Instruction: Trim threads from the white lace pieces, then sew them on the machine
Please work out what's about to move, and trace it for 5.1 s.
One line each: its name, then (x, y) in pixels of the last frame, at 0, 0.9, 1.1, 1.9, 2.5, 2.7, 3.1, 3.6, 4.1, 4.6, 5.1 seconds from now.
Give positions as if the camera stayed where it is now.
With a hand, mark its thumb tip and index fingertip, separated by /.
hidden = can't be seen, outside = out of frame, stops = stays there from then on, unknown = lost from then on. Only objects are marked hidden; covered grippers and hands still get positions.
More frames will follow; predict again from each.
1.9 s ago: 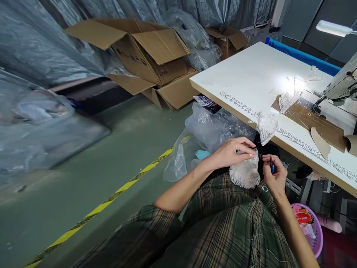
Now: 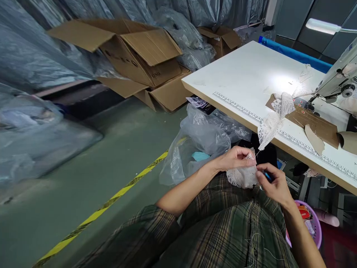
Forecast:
blue thread snips: (267, 175) (255, 157) (255, 159) (281, 162) (265, 175) (263, 165) (258, 160) (261, 159) (278, 169) (275, 169) (274, 166)
white lace piece: (268, 130) (268, 130) (268, 130) (268, 149) (247, 176) (245, 173) (243, 170) (246, 167) (253, 163) stops
left hand: (257, 165)/(254, 166) (255, 159)/(250, 163) (255, 160)/(251, 163) (264, 176)/(257, 178) (259, 168)/(260, 168) (256, 166)/(256, 164) (256, 162)/(255, 164) (255, 155)/(251, 158) (248, 149)/(245, 151) (248, 149)/(245, 151) (249, 155)/(244, 150)
right hand: (256, 171)/(252, 174) (255, 154)/(257, 168) (255, 156)/(255, 166) (267, 157)/(272, 161) (254, 172)/(252, 174) (265, 164)/(256, 171) (258, 157)/(255, 167) (259, 161)/(256, 168) (269, 164)/(264, 167) (266, 165)/(264, 166) (265, 163)/(264, 168)

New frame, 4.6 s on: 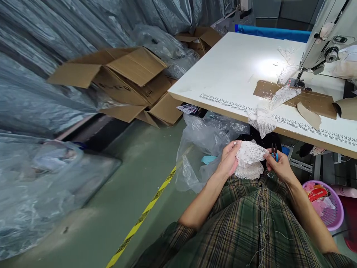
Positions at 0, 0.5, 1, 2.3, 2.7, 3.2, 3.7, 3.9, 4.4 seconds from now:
blue thread snips: (274, 153) (274, 151) (270, 152) (283, 150) (284, 150) (269, 156) (293, 162) (299, 156) (302, 156)
white lace piece: (263, 119) (263, 119) (263, 119) (246, 147) (247, 154) (252, 155) (267, 157) (271, 155) (272, 155)
left hand: (243, 140)/(243, 143) (246, 145)/(242, 142) (249, 137)/(249, 135) (246, 158)/(245, 157) (250, 164)/(249, 165) (253, 167)/(258, 159) (265, 144)/(261, 146) (266, 143)/(260, 144) (268, 146)/(262, 143)
right hand: (264, 151)/(264, 153) (263, 149)/(265, 154) (257, 153)/(262, 155) (271, 145)/(270, 150) (271, 143)/(270, 149) (254, 155)/(258, 158) (277, 165)/(280, 166) (286, 156)/(285, 161) (289, 154)/(282, 156)

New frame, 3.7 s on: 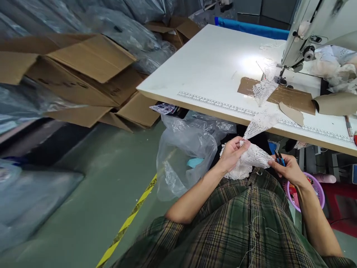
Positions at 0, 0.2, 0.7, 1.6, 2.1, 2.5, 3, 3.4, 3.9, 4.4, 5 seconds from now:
blue thread snips: (280, 159) (285, 152) (288, 152) (254, 149) (248, 147) (246, 147) (246, 147) (249, 148) (264, 145) (261, 157) (283, 151)
white lace piece: (255, 156) (259, 154) (260, 153) (242, 160) (239, 160) (236, 160) (236, 160) (234, 163) hidden hidden hidden
white lace piece: (260, 124) (260, 124) (260, 124) (260, 124) (260, 124) (260, 124) (260, 124) (260, 124) (261, 123) (242, 163) (255, 149)
left hand: (253, 143)/(248, 145) (253, 142)/(248, 143) (255, 144)/(250, 142) (250, 150)/(250, 152) (246, 148)/(245, 153) (243, 146)/(244, 152) (242, 146)/(242, 151) (242, 149)/(242, 156) (251, 138)/(249, 139) (245, 145)/(250, 144) (250, 139)/(245, 140)
right hand: (265, 163)/(268, 163) (273, 153)/(273, 158) (276, 151)/(270, 153) (256, 146)/(255, 158) (247, 145)/(250, 156) (246, 144)/(248, 156) (245, 144)/(247, 156) (248, 145)/(245, 157) (253, 142)/(255, 146) (245, 163)/(252, 165) (268, 157)/(267, 154)

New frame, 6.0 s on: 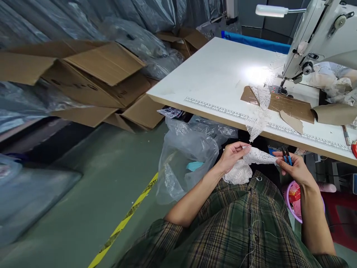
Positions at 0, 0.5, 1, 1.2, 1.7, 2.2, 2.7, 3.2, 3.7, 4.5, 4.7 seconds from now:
blue thread snips: (287, 156) (255, 149) (251, 150) (251, 152) (264, 155) (265, 155) (284, 143) (285, 119) stops
stack of white lace pieces: (238, 173) (238, 173) (238, 173) (238, 173) (238, 173) (237, 169) (207, 81) stops
white lace piece: (258, 156) (241, 163) (237, 162) (238, 162) (237, 158) hidden hidden hidden hidden hidden hidden
left hand: (251, 149)/(251, 147) (253, 152)/(251, 153) (251, 152)/(248, 156) (251, 154)/(248, 157) (242, 165)/(234, 145) (240, 168)/(234, 165) (217, 73)/(211, 72) (219, 63)/(216, 56) (262, 81)/(264, 84) (267, 104)/(273, 98) (266, 104)/(273, 98)
right hand: (274, 158)/(271, 155) (254, 146)/(254, 156) (250, 150)/(251, 158) (250, 152)/(251, 158) (253, 155)/(258, 159) (255, 155)/(259, 160) (275, 138)/(275, 143) (283, 116)/(280, 111) (279, 94)/(281, 95) (278, 91)/(279, 96) (278, 91)/(279, 96)

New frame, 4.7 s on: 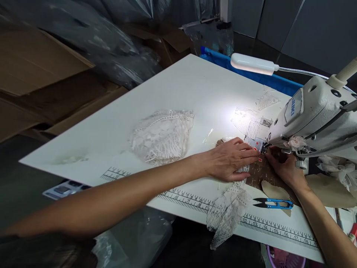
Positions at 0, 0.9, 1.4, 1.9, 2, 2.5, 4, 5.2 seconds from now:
blue thread snips: (274, 203) (274, 203) (274, 203) (274, 203) (274, 203) (274, 203) (274, 203) outside
white lace piece: (226, 213) (226, 213) (226, 213) (226, 213) (226, 213) (226, 213) (226, 213) (208, 267)
left hand: (250, 175)/(259, 162) (250, 175)/(261, 163) (250, 174)/(261, 162) (251, 175)/(260, 162) (251, 175)/(260, 162) (251, 175)/(260, 162) (251, 175)/(262, 163) outside

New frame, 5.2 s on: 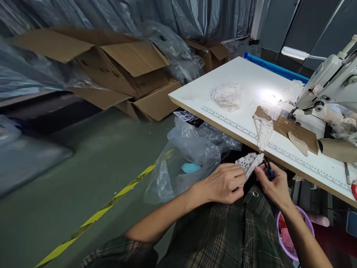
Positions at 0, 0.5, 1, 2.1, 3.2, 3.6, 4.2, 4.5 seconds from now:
blue thread snips: (268, 169) (255, 185) (253, 167) (268, 164) (249, 165) (246, 165) (264, 161) (247, 190)
white lace piece: (249, 163) (236, 185) (236, 174) (235, 174) hidden hidden hidden hidden
white lace piece: (263, 132) (263, 132) (263, 132) (261, 140) (237, 176) (236, 177) (232, 177) hidden
white lace piece: (272, 109) (272, 109) (272, 109) (272, 109) (272, 109) (272, 109) (252, 134) (238, 163)
left hand: (243, 182)/(239, 187) (248, 173)/(253, 173) (251, 168)/(248, 169) (240, 165)/(241, 158) (245, 166)/(242, 168) (245, 167)/(240, 169) (241, 165)/(243, 158) (226, 147)/(249, 158)
right hand: (254, 167)/(259, 172) (244, 183)/(242, 188) (255, 164)/(253, 179) (256, 158)/(255, 160) (250, 160)/(247, 171) (245, 163)/(245, 175) (253, 154)/(249, 156) (235, 188)/(235, 196)

